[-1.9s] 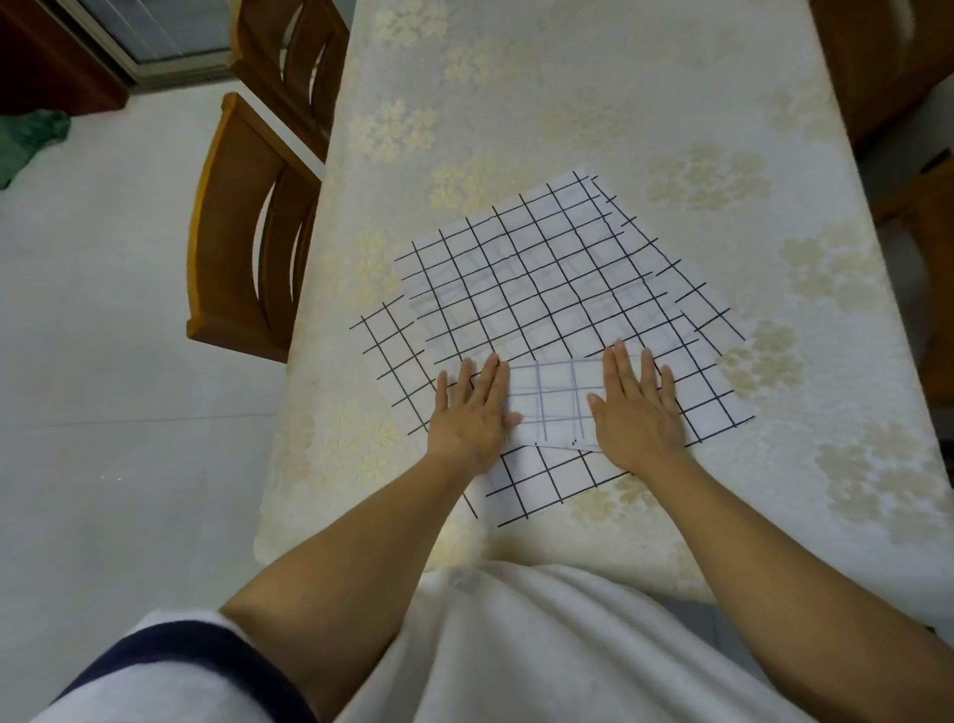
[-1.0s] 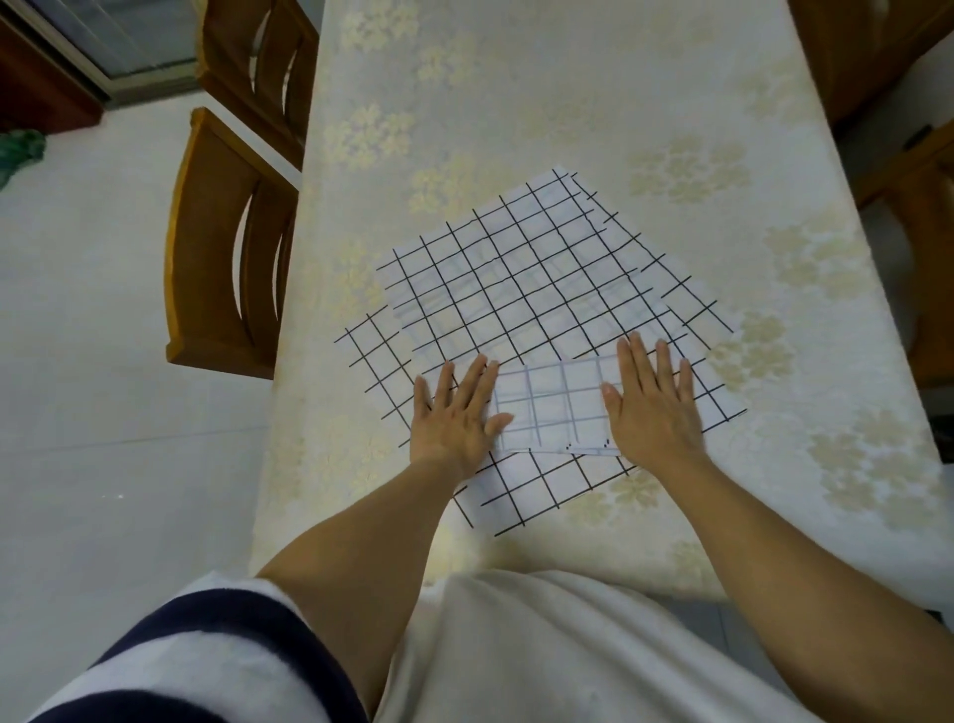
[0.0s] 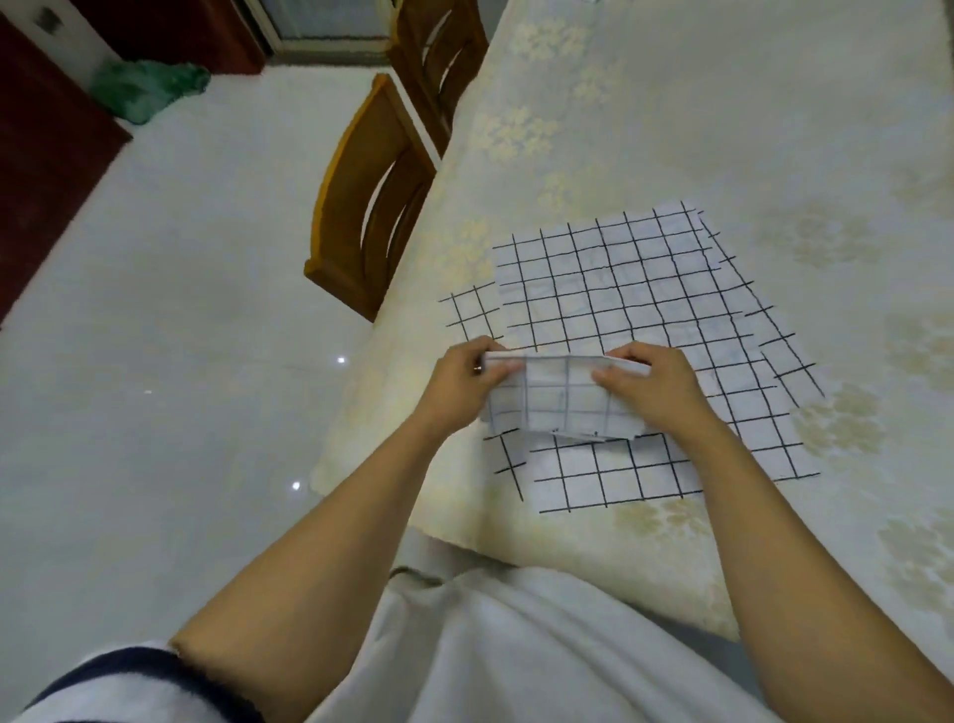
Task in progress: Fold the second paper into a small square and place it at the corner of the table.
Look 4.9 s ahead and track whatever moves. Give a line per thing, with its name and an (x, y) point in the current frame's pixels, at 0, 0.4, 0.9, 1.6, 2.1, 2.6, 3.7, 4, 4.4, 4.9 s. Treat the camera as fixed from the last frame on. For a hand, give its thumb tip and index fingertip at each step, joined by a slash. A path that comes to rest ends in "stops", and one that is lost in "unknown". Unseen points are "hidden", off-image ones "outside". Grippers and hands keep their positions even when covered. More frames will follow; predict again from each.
small folded grid paper: (566, 395) (360, 384) (8, 449) outside outside (91, 108) outside outside outside outside
left hand: (517, 360)/(508, 370) (296, 358)/(316, 359) outside outside outside (65, 106)/(80, 112) outside outside outside outside
right hand: (592, 370)/(599, 364) (396, 342)/(410, 337) (52, 409)/(75, 396) outside outside (139, 97)/(134, 97) outside outside outside outside

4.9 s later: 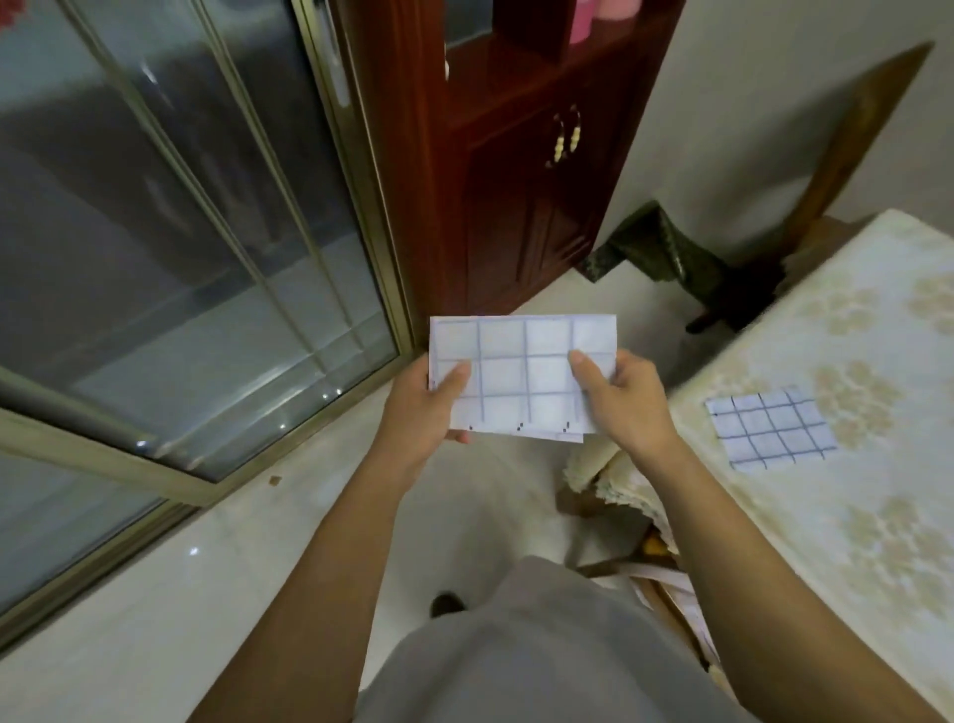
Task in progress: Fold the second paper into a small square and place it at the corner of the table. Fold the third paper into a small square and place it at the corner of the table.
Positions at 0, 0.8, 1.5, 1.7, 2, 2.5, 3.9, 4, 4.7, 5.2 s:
small folded grid paper: (523, 374) (585, 154) (758, 152) (807, 122) (829, 152) (886, 224) (907, 374) stops
left hand: (464, 361)/(469, 352) (552, 131)/(557, 129) (740, 111)/(740, 127) (795, 81)/(798, 94) (831, 106)/(830, 118) (910, 175)/(901, 191) (948, 371)/outside (944, 374)/outside (882, 367)/outside (907, 357)/(914, 377)
right hand: (578, 349)/(569, 358) (629, 143)/(625, 148) (796, 151)/(792, 161) (835, 129)/(829, 135) (854, 164)/(845, 176) (904, 244)/(891, 256) (868, 363)/(847, 365) (895, 357)/(895, 372) (875, 349)/(887, 404) (860, 361)/(850, 388)

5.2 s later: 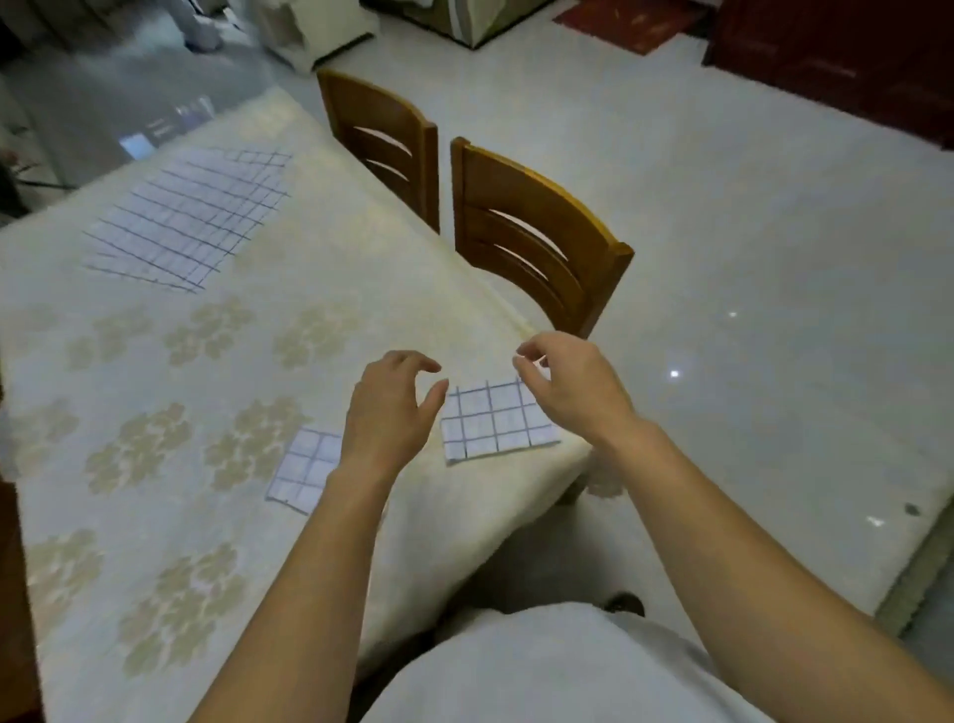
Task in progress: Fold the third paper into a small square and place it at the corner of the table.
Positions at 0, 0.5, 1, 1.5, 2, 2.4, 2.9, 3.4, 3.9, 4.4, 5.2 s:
left hand: (445, 379)/(437, 369) (749, 334)/(730, 310) (821, 193)/(807, 186) (689, 113)/(667, 113) outside/(602, 3) (538, 5)/(529, 17) outside outside outside outside (92, 26)/(89, 43)
right hand: (513, 358)/(516, 349) (838, 344)/(828, 336) (940, 186)/(939, 183) (749, 67)/(744, 68) outside outside outside outside outside outside (68, 20)/(67, 32)

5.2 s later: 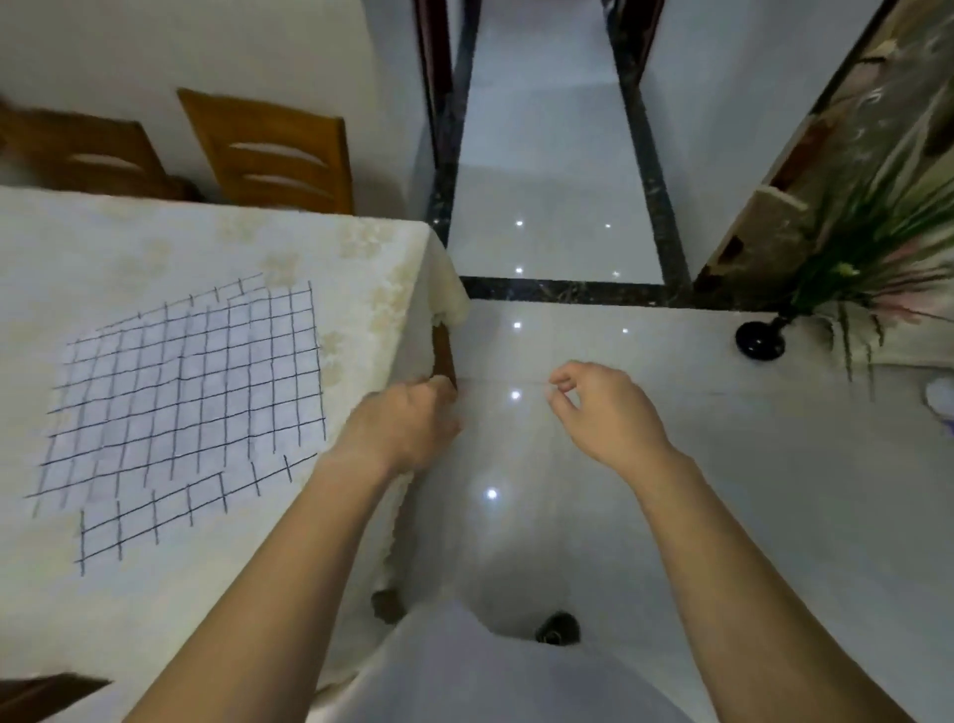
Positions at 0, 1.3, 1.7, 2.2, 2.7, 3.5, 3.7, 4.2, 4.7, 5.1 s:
white grid paper sheet: (191, 391) (191, 391) (191, 391) (204, 396) (220, 408) (240, 404) stops
left hand: (462, 415)/(453, 395) (209, 355)/(181, 370) (269, 381)/(238, 407) (240, 429)/(180, 467) (224, 455)/(156, 497) (234, 401)/(182, 403) (223, 414)/(180, 418) (170, 395)/(133, 396) (112, 415)/(74, 429) (183, 388)/(137, 387)
right hand: (551, 389)/(552, 380) (207, 300)/(201, 301) (254, 385)/(220, 347) (278, 398)/(226, 354) (249, 390)/(196, 348) (245, 407)/(189, 393) (239, 384)/(206, 372) (171, 390)/(149, 377) (169, 346)/(148, 326) (186, 390)/(147, 370)

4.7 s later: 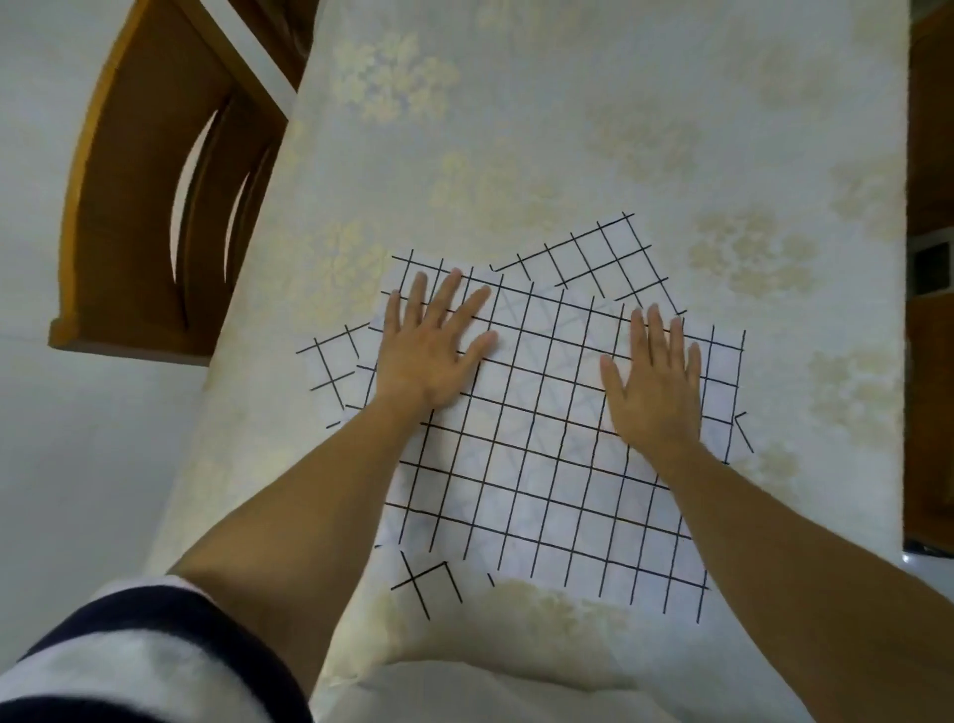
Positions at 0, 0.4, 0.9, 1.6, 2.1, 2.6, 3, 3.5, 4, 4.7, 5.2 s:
white grid paper sheet: (549, 425) (549, 425) (549, 425) (549, 425) (535, 432) (536, 456) (487, 451) (445, 428) stops
left hand: (491, 334)/(478, 283) (533, 411)/(533, 352) (422, 449)/(409, 393) (525, 495)/(530, 379) (531, 509)/(540, 364) (530, 507)/(542, 363) (389, 403)/(375, 349) (323, 392)/(332, 351) (352, 403)/(348, 359) (526, 514)/(527, 451) (522, 528)/(536, 422)
right hand: (608, 359)/(644, 315) (530, 415)/(560, 359) (627, 517)/(675, 472) (695, 519)/(740, 509) (690, 505)/(692, 492) (631, 487)/(623, 438) (507, 440)/(505, 367) (323, 436)/(373, 365) (399, 459)/(422, 386) (534, 476)/(540, 486) (567, 452)/(547, 391)

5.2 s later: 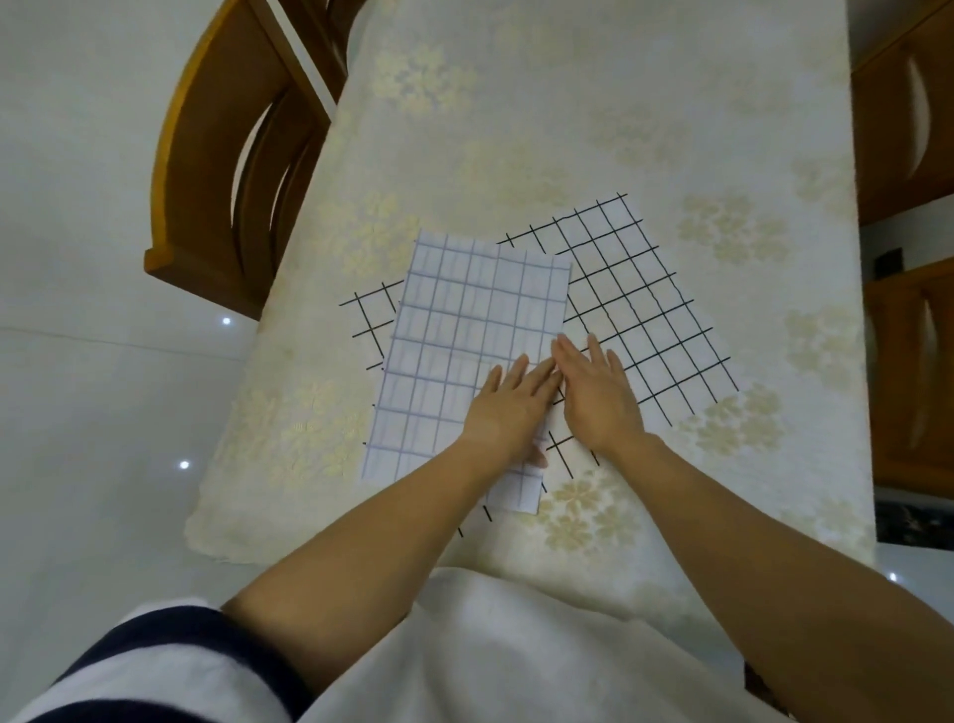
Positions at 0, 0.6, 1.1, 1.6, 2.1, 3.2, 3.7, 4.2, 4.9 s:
white grid paper sheet: (470, 367) (470, 367) (467, 370) (477, 381) (514, 428) (559, 404) stops
left hand: (541, 457)/(553, 362) (538, 465)/(557, 348) (544, 433)/(575, 370) (547, 436)/(565, 415) (553, 363)/(555, 366) (482, 346)/(477, 303) (558, 422)/(558, 370) (565, 460)/(560, 343) (564, 462)/(562, 335)
right hand: (580, 390)/(562, 337) (579, 300)/(579, 252) (544, 443)/(555, 438) (551, 450)/(557, 462) (610, 453)/(623, 461) (609, 381)/(645, 345) (579, 431)/(610, 391) (673, 401)/(691, 428) (694, 402)/(677, 401)

